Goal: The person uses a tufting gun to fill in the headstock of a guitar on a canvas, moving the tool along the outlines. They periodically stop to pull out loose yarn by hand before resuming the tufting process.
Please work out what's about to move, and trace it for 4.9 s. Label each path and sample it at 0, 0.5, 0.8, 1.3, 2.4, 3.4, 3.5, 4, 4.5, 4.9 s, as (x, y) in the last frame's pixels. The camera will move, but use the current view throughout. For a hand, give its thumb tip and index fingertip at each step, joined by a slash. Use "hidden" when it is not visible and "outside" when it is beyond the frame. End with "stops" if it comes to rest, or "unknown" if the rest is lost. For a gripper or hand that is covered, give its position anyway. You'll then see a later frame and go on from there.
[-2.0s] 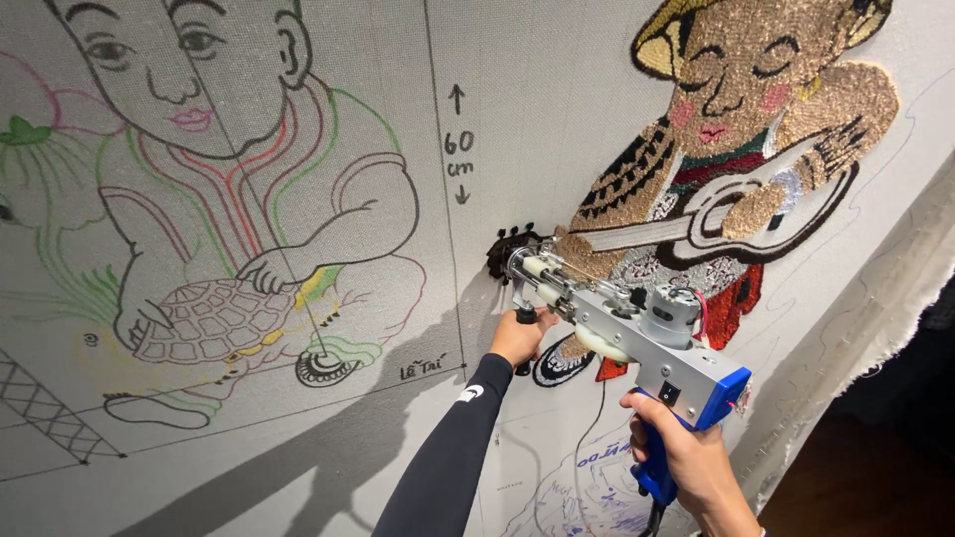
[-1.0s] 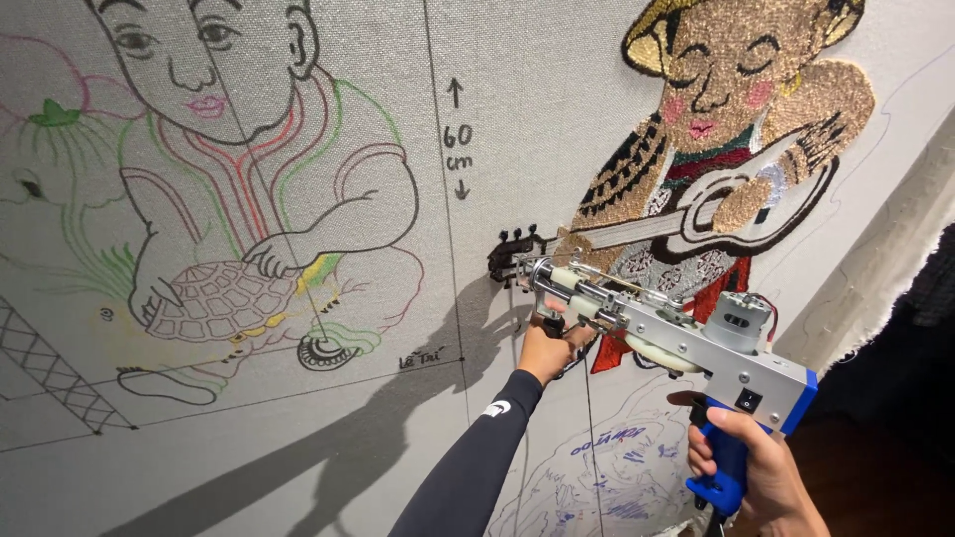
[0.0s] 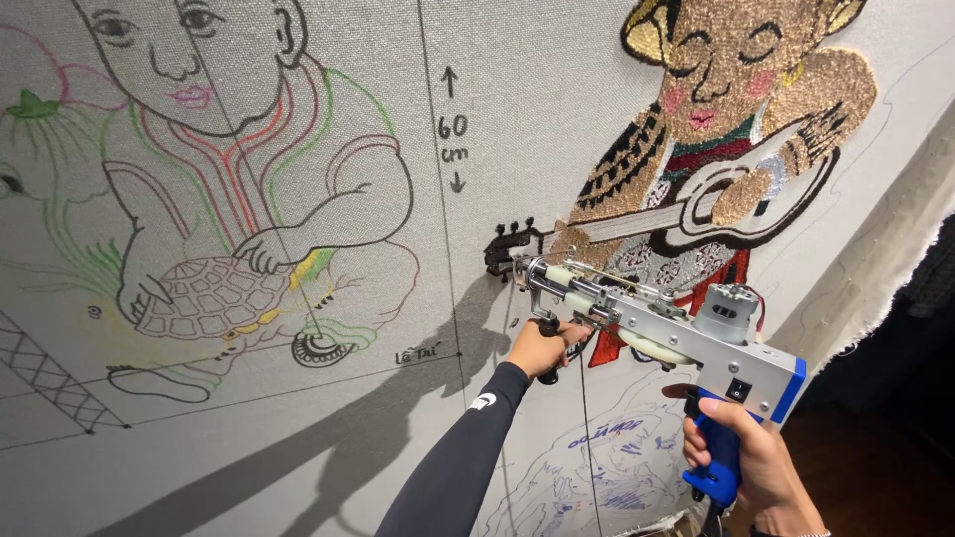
silver and blue tufting gun: (686, 337) (670, 333) (641, 333) (622, 330) (631, 332) (706, 342) (702, 341) (688, 336) (662, 331) (623, 326)
left hand: (585, 329)/(583, 339) (578, 325)/(576, 329) (561, 314)/(555, 310) (548, 309)/(542, 304) (550, 304)/(545, 298) (597, 329)/(592, 330) (596, 331)/(592, 328) (591, 329)/(588, 338) (576, 323)/(575, 324) (536, 306)/(543, 307)
right hand: (705, 402)/(672, 396) (689, 393)/(676, 407) (650, 386)/(643, 391) (623, 387)/(618, 394) (633, 383)/(624, 390) (727, 413)/(700, 402) (725, 412)/(695, 401) (709, 405)/(694, 417) (676, 391)/(667, 401) (622, 384)/(627, 395)

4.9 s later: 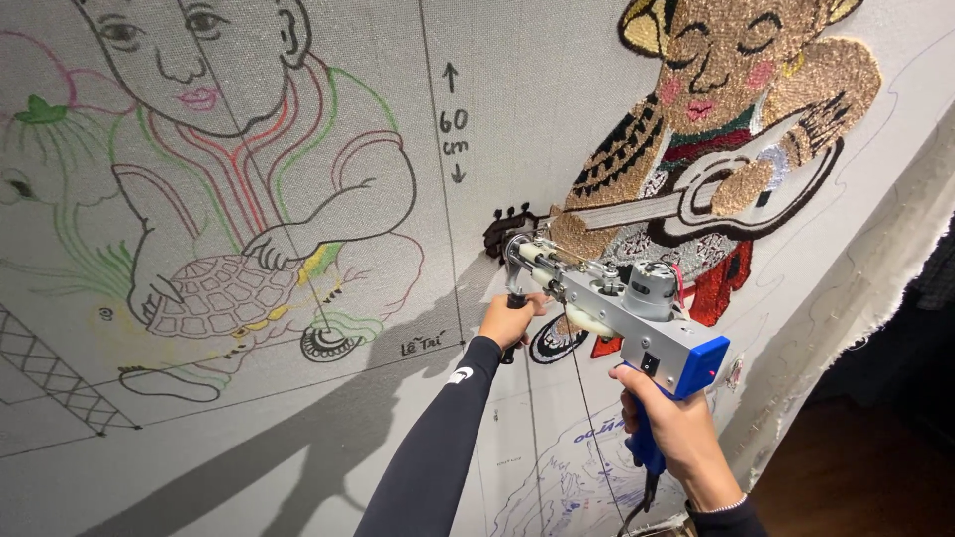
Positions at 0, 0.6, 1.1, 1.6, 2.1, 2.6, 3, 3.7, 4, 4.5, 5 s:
silver and blue tufting gun: (624, 318) (620, 316) (625, 316) (631, 317) (671, 323) (693, 331) (682, 328) (626, 313) stops
left hand: (538, 300)/(545, 301) (538, 293)/(540, 302) (541, 291)/(542, 298) (542, 290)/(543, 295) (573, 305)/(571, 298) (596, 319)/(594, 323) (590, 321)/(590, 319) (557, 300)/(554, 299) (546, 296)/(544, 291) stops
right hand: (623, 373)/(628, 384) (619, 370)/(617, 381) (622, 372)/(621, 379) (627, 374)/(623, 381) (693, 385)/(681, 396) (715, 391)/(704, 407) (702, 387)/(691, 409) (631, 370)/(634, 380) (624, 366)/(621, 376) stops

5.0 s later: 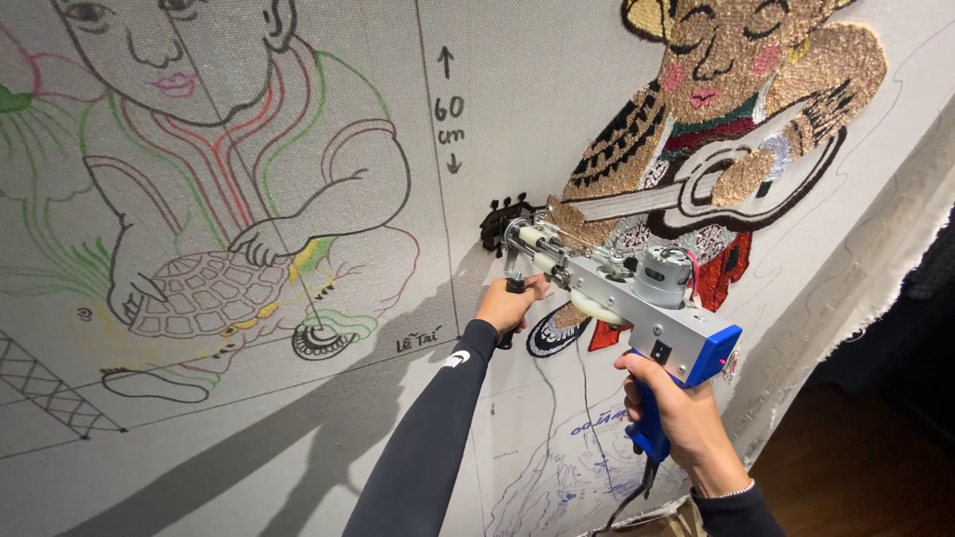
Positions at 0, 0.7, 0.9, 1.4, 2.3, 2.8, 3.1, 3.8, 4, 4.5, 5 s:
silver and blue tufting gun: (628, 304) (693, 319) (724, 326) (729, 328) (705, 329) (704, 330) (691, 328) (689, 320) (692, 319) (683, 316) (645, 311)
left hand: (548, 286)/(547, 283) (583, 303)/(582, 291) (605, 301)/(609, 304) (528, 247)/(510, 240) (516, 259)/(508, 266) (503, 245)/(501, 246) (540, 295)/(533, 288) (578, 303)/(581, 299) (575, 301)/(582, 304) (570, 302)/(574, 298) (561, 295)/(563, 297)
right hand: (631, 362)/(628, 372) (718, 383)/(700, 393) (749, 396)/(706, 387) (748, 399)/(700, 378) (730, 395)/(689, 384) (729, 396)/(686, 382) (719, 390)/(680, 381) (715, 383)/(699, 395) (715, 381)/(694, 389) (706, 376)/(695, 390) (653, 367)/(651, 370)

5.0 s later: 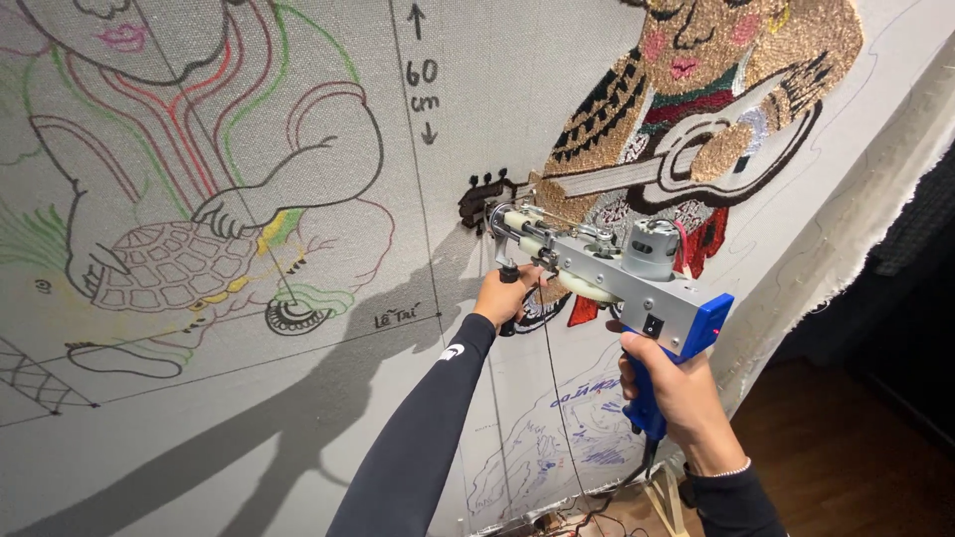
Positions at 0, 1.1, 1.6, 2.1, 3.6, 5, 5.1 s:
silver and blue tufting gun: (621, 283) (601, 278) (605, 277) (601, 275) (674, 289) (605, 278) (604, 276)
left hand: (538, 269)/(541, 272) (516, 259)/(516, 271) (515, 253)/(516, 264) (517, 251)/(516, 264) (570, 279)/(571, 283) (523, 262)/(524, 265) (522, 259)/(523, 263)
right hand: (626, 337)/(624, 340) (600, 332)/(597, 341) (603, 330)/(601, 339) (601, 328)/(600, 336) (696, 344)/(664, 342) (604, 329)/(599, 339) (604, 327)/(599, 338)

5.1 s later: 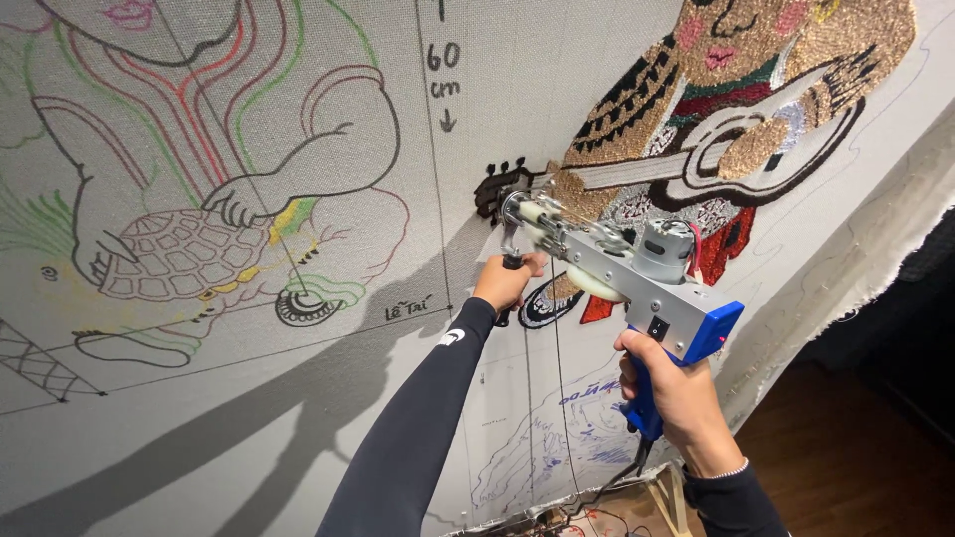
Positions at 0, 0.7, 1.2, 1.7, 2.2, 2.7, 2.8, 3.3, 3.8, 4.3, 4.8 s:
silver and blue tufting gun: (628, 280) (633, 280) (636, 283) (666, 286) (724, 299) (525, 302) (499, 315) (480, 338) (486, 345) (477, 354) (486, 358)
left hand: (541, 258)/(541, 262) (541, 254)/(542, 258) (543, 255)/(544, 258) (565, 266)/(559, 253) (593, 277)/(597, 287) (449, 330)/(458, 336) (430, 348)/(437, 349) (415, 376)/(411, 373) (420, 381)/(416, 378) (413, 391)/(407, 389) (418, 398)/(412, 396)
right hand: (630, 336)/(624, 348) (632, 335)/(625, 344) (637, 338)/(627, 346) (680, 349)/(665, 351) (759, 368)/(712, 366) (654, 212)/(613, 232) (560, 228)/(558, 228) (510, 211)/(520, 215) (505, 216)/(521, 217) (510, 228)/(522, 229) (506, 225)/(516, 224)

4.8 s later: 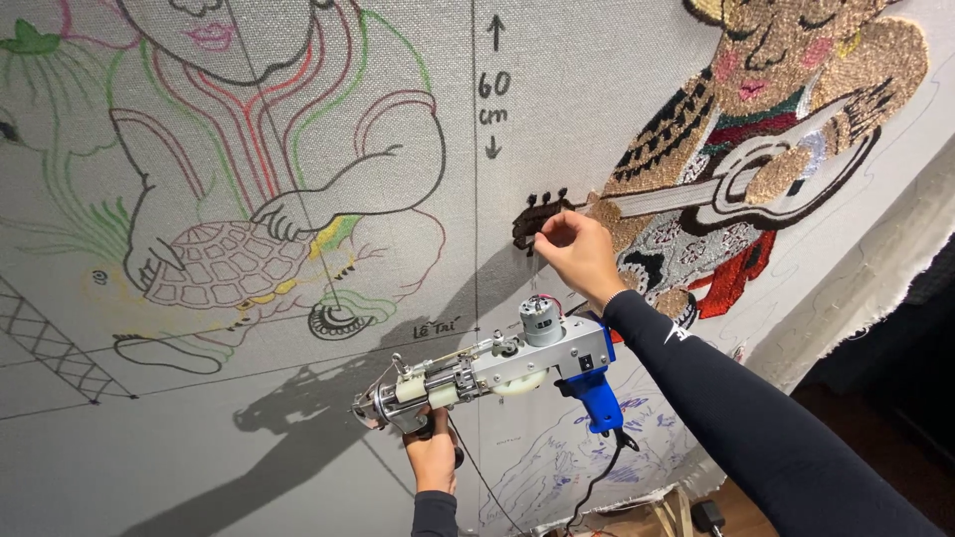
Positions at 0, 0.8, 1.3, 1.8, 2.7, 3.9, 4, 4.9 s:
silver and blue tufting gun: (507, 368) (509, 365) (536, 359) (554, 333) (649, 304) (703, 305) (707, 305) (691, 301)
left hand: (440, 406)/(433, 405) (444, 405)/(442, 402) (463, 392)/(465, 392) (475, 361)/(466, 357) (549, 305)/(539, 295) (602, 302)/(589, 299) (604, 301)/(588, 296) (590, 296)/(580, 292)
right hand: (537, 237)/(547, 236) (562, 264)/(558, 270) (648, 327)/(605, 331) (621, 375)/(613, 379) (680, 359)/(675, 364) (723, 361)/(719, 365) (726, 359)/(718, 361) (705, 349)/(703, 353)

